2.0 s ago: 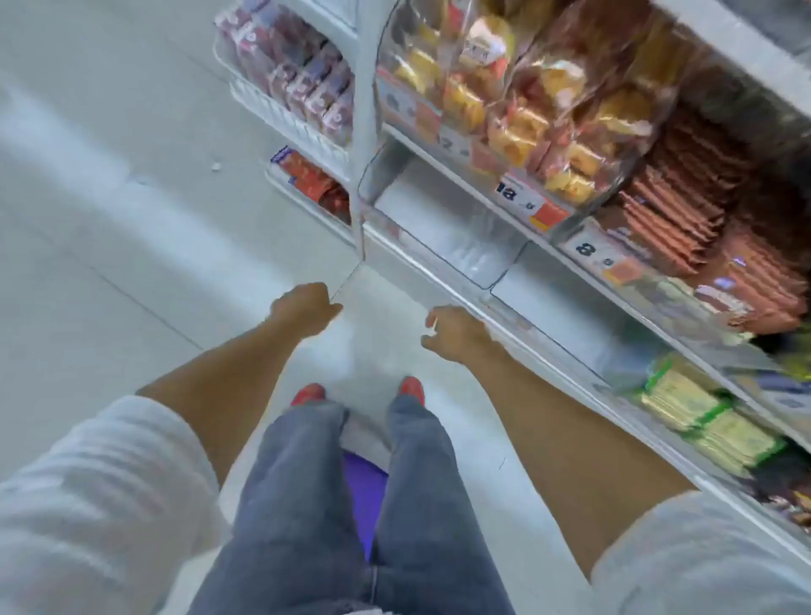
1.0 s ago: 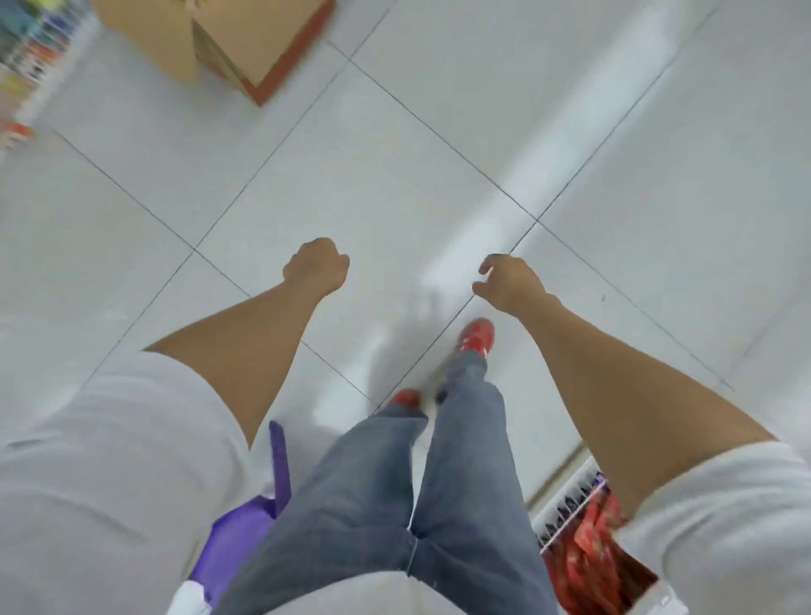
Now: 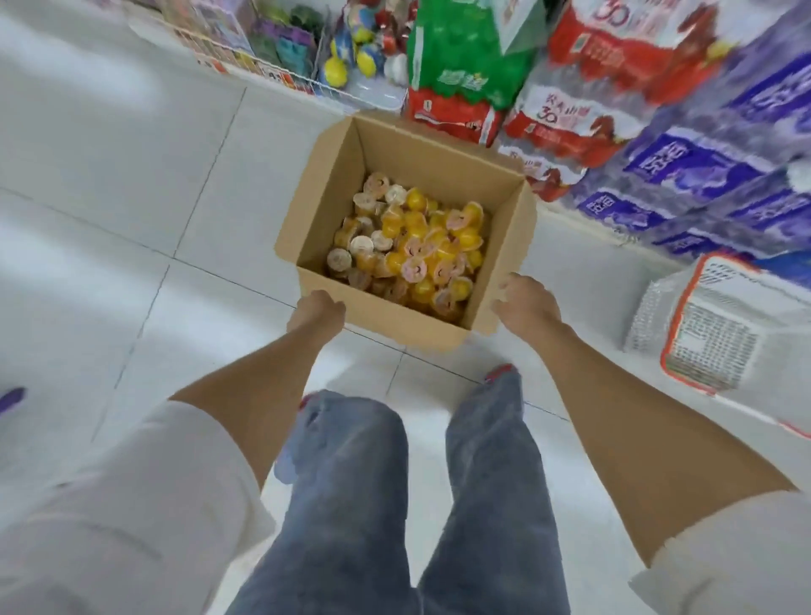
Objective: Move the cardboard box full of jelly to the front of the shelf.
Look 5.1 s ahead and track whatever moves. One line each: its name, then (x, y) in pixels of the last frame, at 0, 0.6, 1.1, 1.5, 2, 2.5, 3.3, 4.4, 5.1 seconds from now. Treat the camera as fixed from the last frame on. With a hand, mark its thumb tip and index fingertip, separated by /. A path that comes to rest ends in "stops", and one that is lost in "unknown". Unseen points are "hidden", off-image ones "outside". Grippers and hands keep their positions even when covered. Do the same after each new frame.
cardboard box of jelly cups: (408, 231) (402, 251) (410, 249) (395, 251) (308, 300) (124, 444) outside outside outside
left hand: (336, 306)/(331, 316) (383, 283)/(363, 310) (385, 309)/(387, 307) (378, 334)/(378, 331) (307, 432)/(301, 434) (77, 612)/outside outside outside outside
right hand: (498, 301)/(502, 292) (458, 175)/(455, 134) (440, 165)/(450, 160) (415, 163)/(423, 155) (261, 212)/(268, 203) (10, 374)/(17, 369) outside outside outside

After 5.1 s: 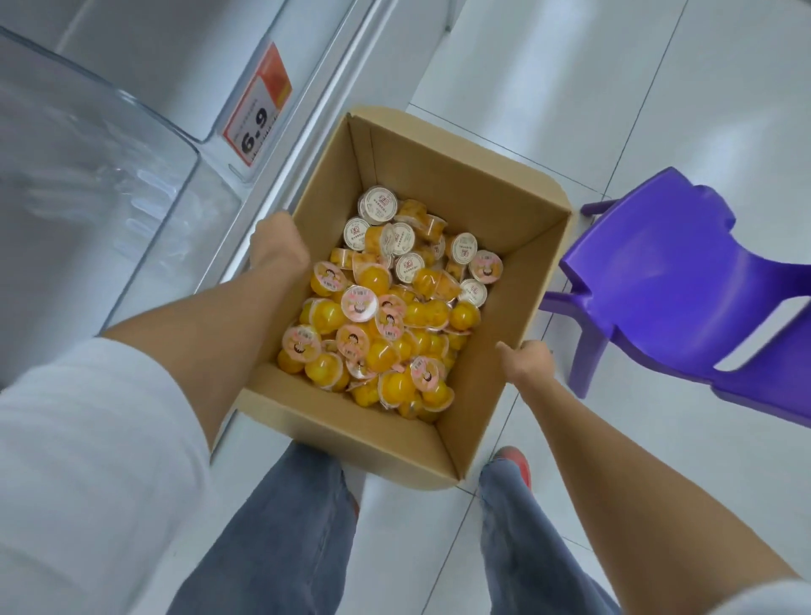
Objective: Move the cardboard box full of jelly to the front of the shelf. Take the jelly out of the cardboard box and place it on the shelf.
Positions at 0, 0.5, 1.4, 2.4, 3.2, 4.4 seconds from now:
yellow jelly cup with pink lid: hidden hidden hidden (375, 278) (373, 288) (320, 75)
left hand: (278, 244)/(283, 233) (356, 341)/(359, 350) (328, 311)/(340, 312) (343, 319)/(330, 321) (377, 316)/(329, 309) (270, 66)/(287, 90)
right hand: (504, 344)/(507, 358) (515, 293)/(510, 286) (435, 188)/(432, 201) (377, 228)/(371, 244) (395, 288)/(369, 288) (299, 60)/(303, 92)

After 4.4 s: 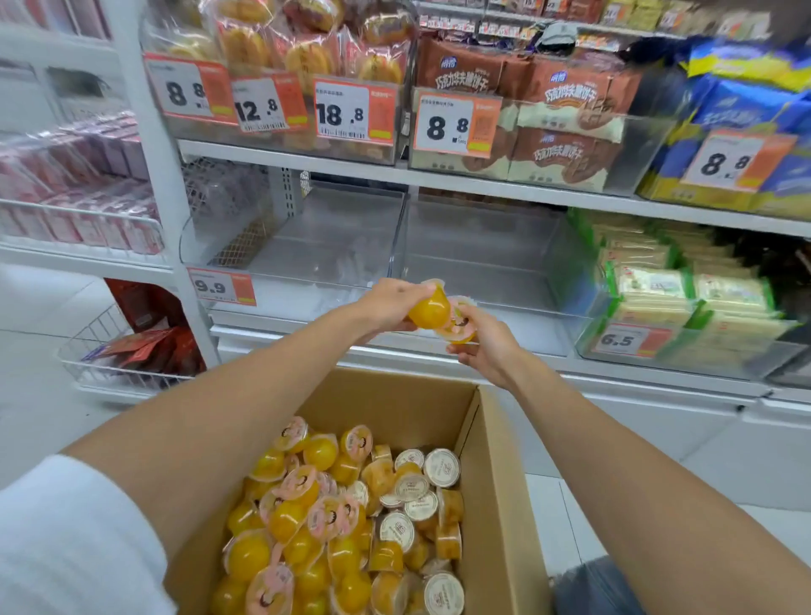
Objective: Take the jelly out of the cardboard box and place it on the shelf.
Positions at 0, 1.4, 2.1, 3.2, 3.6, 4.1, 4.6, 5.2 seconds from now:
yellow jelly cup with pink lid: (428, 308) (423, 250) stops
yellow jelly cup with pink lid: (459, 322) (451, 254) stops
yellow jelly cup with pink lid: hidden hidden hidden (445, 300) (501, 259) (475, 259) stops
yellow jelly cup with pink lid: hidden hidden hidden (486, 297) (530, 271) (503, 267) stops
left hand: (435, 287)/(437, 307) (434, 266)/(429, 252) (327, 445)/(322, 442) (469, 318)/(453, 296) (513, 270)/(501, 260) (470, 257)/(473, 247) (457, 268)/(461, 261) (345, 428)/(343, 427)
right hand: (457, 308)/(447, 321) (465, 266)/(475, 250) (398, 455)/(399, 431) (500, 286)/(490, 306) (533, 268)/(525, 267) (497, 265)/(505, 263) (514, 266)/(517, 258) (416, 438)/(408, 429)

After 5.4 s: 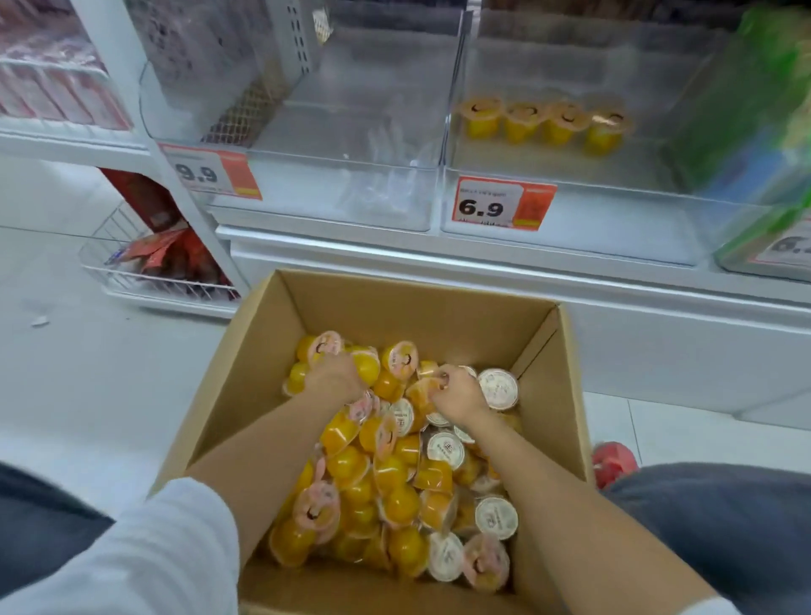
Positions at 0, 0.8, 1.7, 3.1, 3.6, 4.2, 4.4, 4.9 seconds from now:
yellow jelly cup with pink lid: (362, 368) (373, 365) (553, 116) (488, 138) stops
yellow jelly cup with pink lid: (402, 360) (409, 357) (617, 114) (532, 145) stops
yellow jelly cup with pink lid: (326, 347) (326, 347) (326, 347) (326, 347) (326, 347) (326, 347) (337, 357) (341, 364)
left hand: (357, 385)/(346, 379) (384, 382)/(366, 358) (551, 136)/(567, 106) (505, 156)/(523, 132) (522, 134)/(514, 127) (332, 350)/(330, 340) (327, 358)/(311, 346) (335, 363)/(328, 356)
right hand: (433, 390)/(432, 377) (413, 364)/(425, 360) (616, 113)/(620, 120) (565, 153)/(555, 109) (584, 139)/(568, 112) (454, 389)/(448, 382) (406, 400)/(404, 393) (390, 428)/(392, 417)

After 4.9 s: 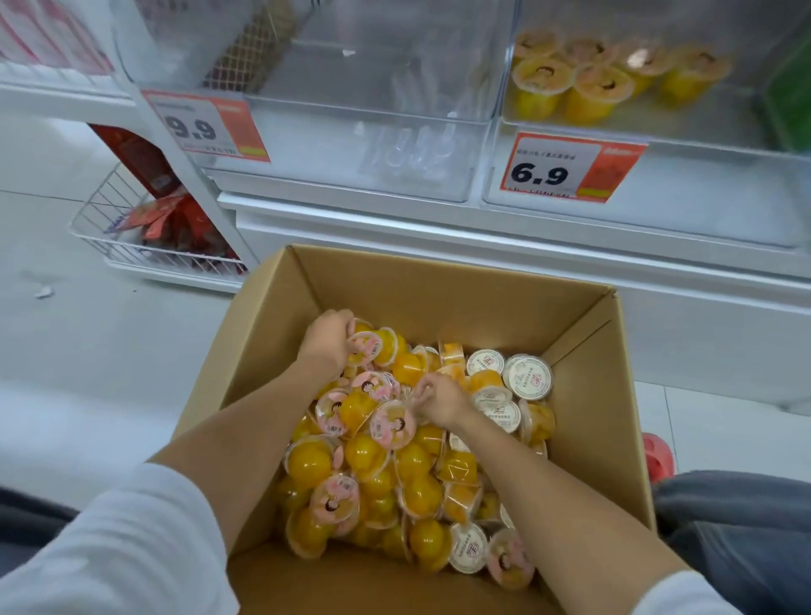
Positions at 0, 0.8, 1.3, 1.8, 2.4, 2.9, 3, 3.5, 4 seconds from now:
yellow jelly cup with pink lid: (361, 347) (418, 313) (724, 46) (655, 99) (656, 97) (660, 88) stops
yellow jelly cup with pink lid: (394, 424) (494, 330) (799, 40) (713, 111) (700, 105) (717, 97) stops
left hand: (354, 345)/(347, 338) (415, 303)/(399, 286) (705, 29)/(665, 38) (642, 79)/(610, 46) (637, 78)/(614, 40) (605, 114)/(576, 90) (606, 109)/(590, 65) (554, 185)/(535, 192) (361, 352)/(365, 322)
right hand: (414, 415)/(416, 405) (500, 336)/(505, 315) (797, 43)/(799, 43) (689, 103)/(694, 105) (698, 97)/(707, 104) (629, 151)/(633, 86) (634, 147)/(640, 80) (600, 208)/(599, 209) (439, 393)/(438, 358)

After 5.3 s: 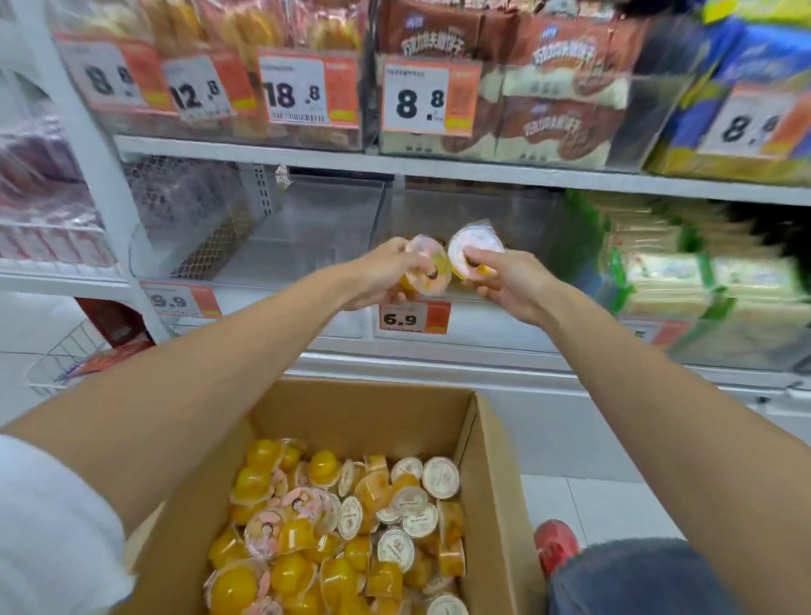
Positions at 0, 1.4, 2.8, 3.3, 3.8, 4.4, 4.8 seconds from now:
yellow jelly cup with pink lid: (426, 266) (401, 278) stops
yellow jelly cup with pink lid: (475, 254) (438, 284) stops
yellow jelly cup with pink lid: hidden hidden (355, 421) (487, 234) (477, 294) (477, 290) (474, 283)
yellow jelly cup with pink lid: hidden hidden (387, 433) (526, 268) (512, 297) (511, 290) (512, 285)
left hand: (431, 265)/(431, 262) (407, 302)/(402, 310) (363, 397)/(370, 419) (494, 241)/(489, 247) (480, 285)/(460, 261) (483, 283)/(466, 258) (392, 331)/(389, 329)
right hand: (463, 255)/(461, 261) (447, 303)/(440, 304) (405, 420)/(399, 425) (547, 268)/(544, 268) (521, 290)/(516, 295) (525, 288)/(532, 277) (431, 345)/(427, 342)

